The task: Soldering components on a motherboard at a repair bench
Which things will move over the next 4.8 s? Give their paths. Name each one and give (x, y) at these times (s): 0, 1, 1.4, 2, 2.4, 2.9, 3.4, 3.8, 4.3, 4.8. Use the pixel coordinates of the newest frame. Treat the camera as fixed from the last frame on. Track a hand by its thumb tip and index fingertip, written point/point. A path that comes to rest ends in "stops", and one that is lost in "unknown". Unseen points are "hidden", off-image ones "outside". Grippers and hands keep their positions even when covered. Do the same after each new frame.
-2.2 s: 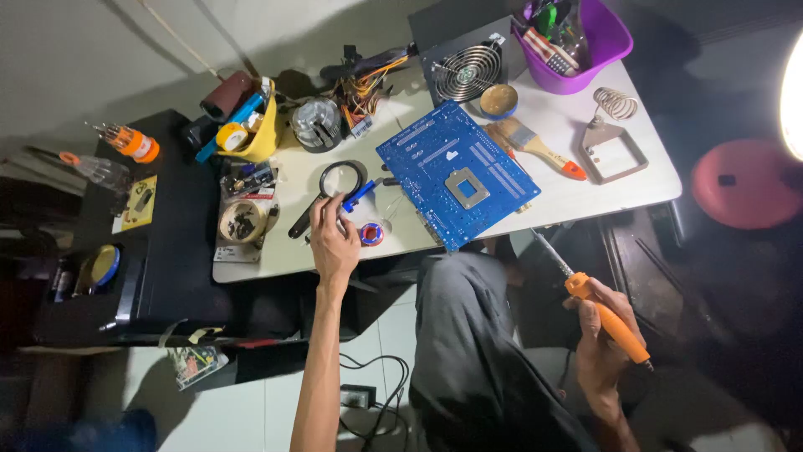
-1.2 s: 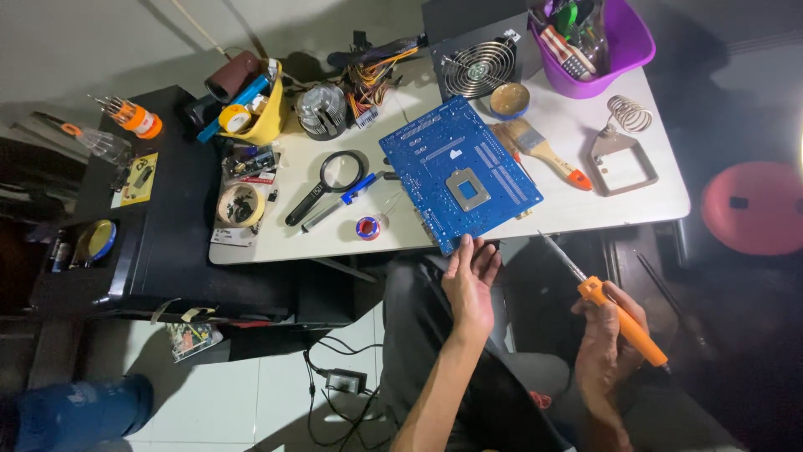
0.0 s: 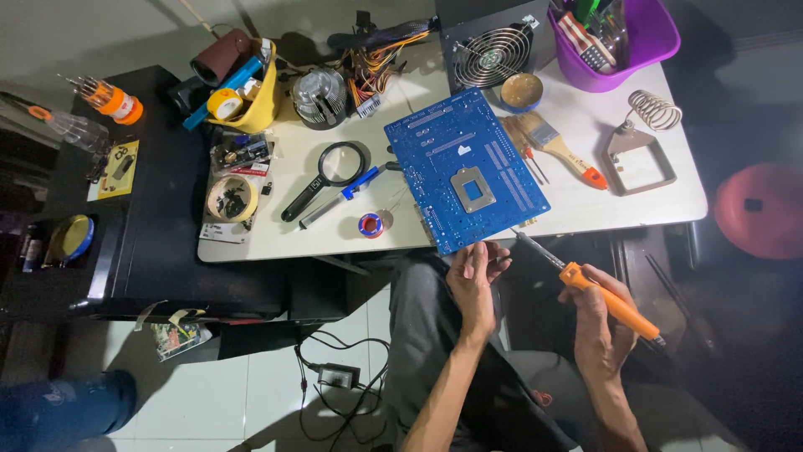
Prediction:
orange-handled soldering iron: (587, 285) (582, 280) (578, 280) (604, 248) (634, 281) (627, 277) (619, 272) (615, 271) (621, 263) (615, 261)
left hand: (480, 243)/(492, 251) (478, 244)/(493, 260) (477, 246)/(483, 245) (475, 250)/(489, 267) (497, 271)/(499, 275) (498, 258)/(496, 278) (493, 351)/(387, 329) (402, 408)/(322, 416) outside (346, 375)/(385, 419)
right hand: (591, 288)/(586, 269) (582, 282)/(576, 265) (578, 282)/(573, 265) (612, 240)/(597, 242) (665, 286)/(641, 276) (656, 281)/(634, 270) (646, 277)/(625, 266) (646, 278)/(626, 269) (650, 267)/(629, 258) (637, 261)/(624, 254)

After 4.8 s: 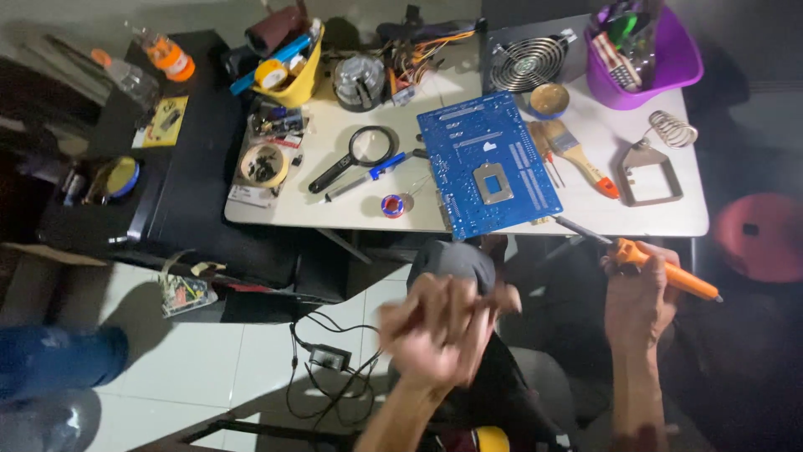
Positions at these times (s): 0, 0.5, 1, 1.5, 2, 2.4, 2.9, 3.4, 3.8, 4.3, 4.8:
orange-handled soldering iron: (637, 257) (615, 257) (604, 241) (604, 206) (587, 193) stops
left hand: (408, 306)/(438, 349) (501, 240)/(503, 234) (496, 234)/(500, 229) (497, 229)/(504, 231) (499, 228)/(504, 231) (498, 229)/(503, 232) (498, 229)/(502, 232) (498, 230)/(507, 228) (497, 230)/(508, 225) (501, 227)/(507, 231) (502, 226)/(507, 232)
right hand: (659, 258)/(646, 253) (625, 253)/(616, 248) (608, 226)/(593, 228) (614, 186)/(592, 195) (604, 173)/(590, 184) (608, 172)/(590, 183) (603, 173)/(587, 183) (605, 173)/(588, 181) (604, 175)/(592, 184) (601, 176)/(590, 186) (596, 178)/(584, 188)

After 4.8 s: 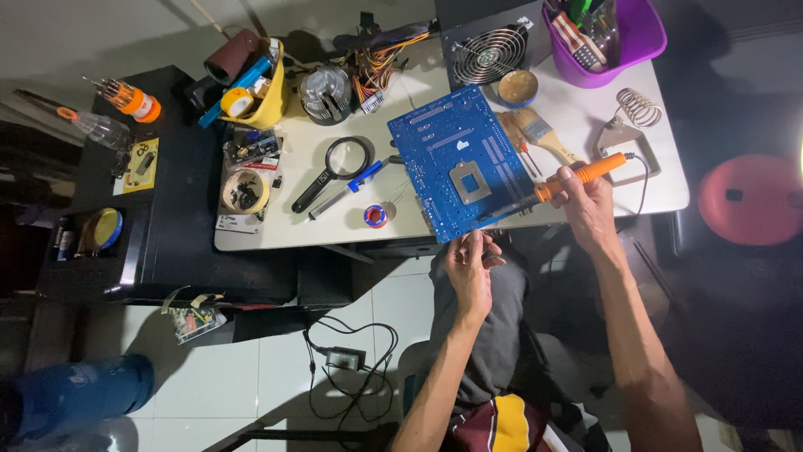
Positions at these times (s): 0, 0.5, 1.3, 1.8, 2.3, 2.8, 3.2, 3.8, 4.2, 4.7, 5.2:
orange-handled soldering iron: (555, 187) (569, 225) (553, 257) (550, 256) (545, 260) stops
right hand: (563, 170)/(553, 181) (570, 216)/(564, 214) (544, 254)/(546, 250) (543, 252)/(546, 248) (535, 259)/(542, 255) stops

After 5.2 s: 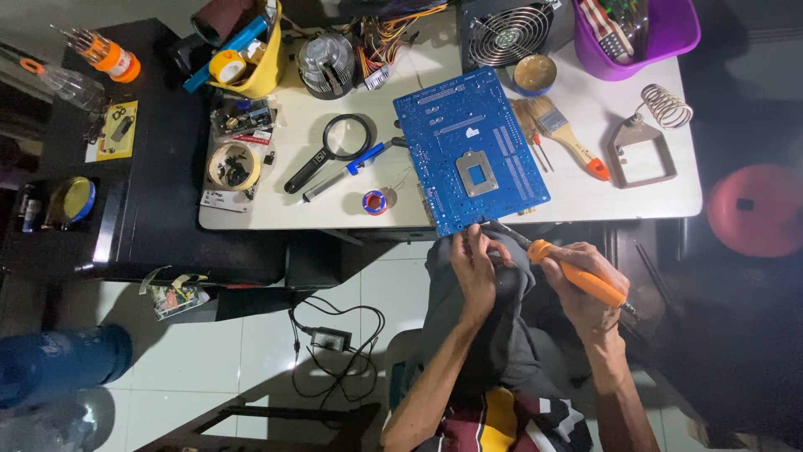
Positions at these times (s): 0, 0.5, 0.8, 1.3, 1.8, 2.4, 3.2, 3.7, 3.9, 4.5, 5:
orange-handled soldering iron: (553, 260) (545, 268) (556, 273) (546, 271) (546, 268) (550, 258) (549, 256) (548, 256) (548, 256) (548, 255) (586, 271)
left hand: (473, 223)/(483, 241) (475, 228)/(484, 235) (472, 227)/(478, 224) (472, 226)/(477, 221) (473, 226)/(478, 219) (474, 225)/(483, 224) (471, 224)/(483, 227) (471, 226)/(482, 224) (471, 226)/(482, 224) (471, 223)/(483, 232) (470, 235)/(478, 231)
right hand: (542, 257)/(553, 255) (531, 270)/(541, 261) (544, 273)/(553, 267) (532, 272)/(543, 265) (534, 266)/(544, 261) (538, 257)/(547, 257) (536, 254)/(546, 254) (534, 252)/(545, 252) (534, 253)/(546, 254) (536, 252)/(546, 252) (577, 265)/(583, 259)

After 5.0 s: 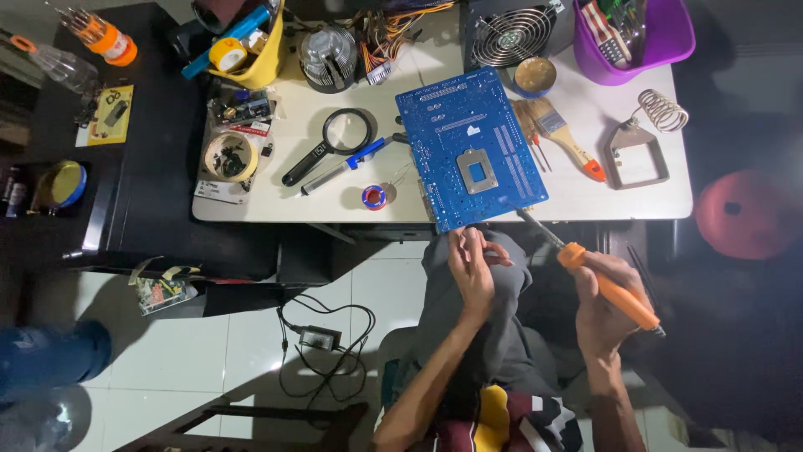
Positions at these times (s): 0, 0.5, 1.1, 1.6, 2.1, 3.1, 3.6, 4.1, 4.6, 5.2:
orange-handled soldering iron: (586, 267) (587, 280) (627, 283) (623, 288) (603, 281) (571, 254) (567, 253) (565, 252) (550, 269) (552, 272)
left hand: (470, 232)/(478, 228) (479, 231)/(487, 242) (527, 295)/(524, 272) (523, 289)/(531, 259) (579, 295)/(571, 292) (475, 228)/(481, 221) (473, 225)/(479, 232) (473, 226)/(480, 232) (472, 223)/(480, 225) (473, 226)/(480, 225)
right hand: (578, 261)/(583, 256) (587, 277)/(593, 273) (632, 280)/(633, 275) (626, 287)/(624, 284) (610, 280)/(606, 275) (561, 248)/(566, 241) (558, 247)/(563, 239) (559, 246)/(563, 240) (532, 273)/(543, 261) (536, 279)/(547, 266)

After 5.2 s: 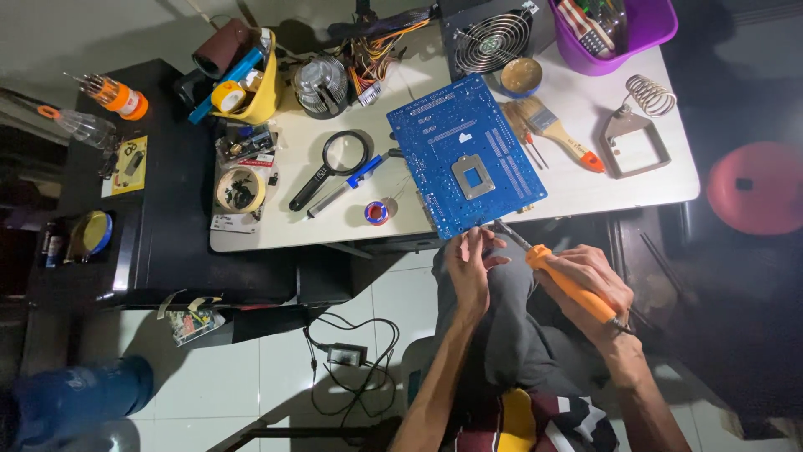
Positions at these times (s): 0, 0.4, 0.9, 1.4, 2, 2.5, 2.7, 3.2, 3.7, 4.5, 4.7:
right hand: (537, 276)/(546, 261) (531, 273)/(540, 260) (533, 273)/(540, 259) (560, 296)/(533, 267) (554, 282)/(533, 267) (553, 282)/(532, 266) (552, 281)/(533, 265) (554, 281)/(533, 265) (561, 285)/(532, 265) (566, 281)/(532, 261) (566, 279)/(531, 260)

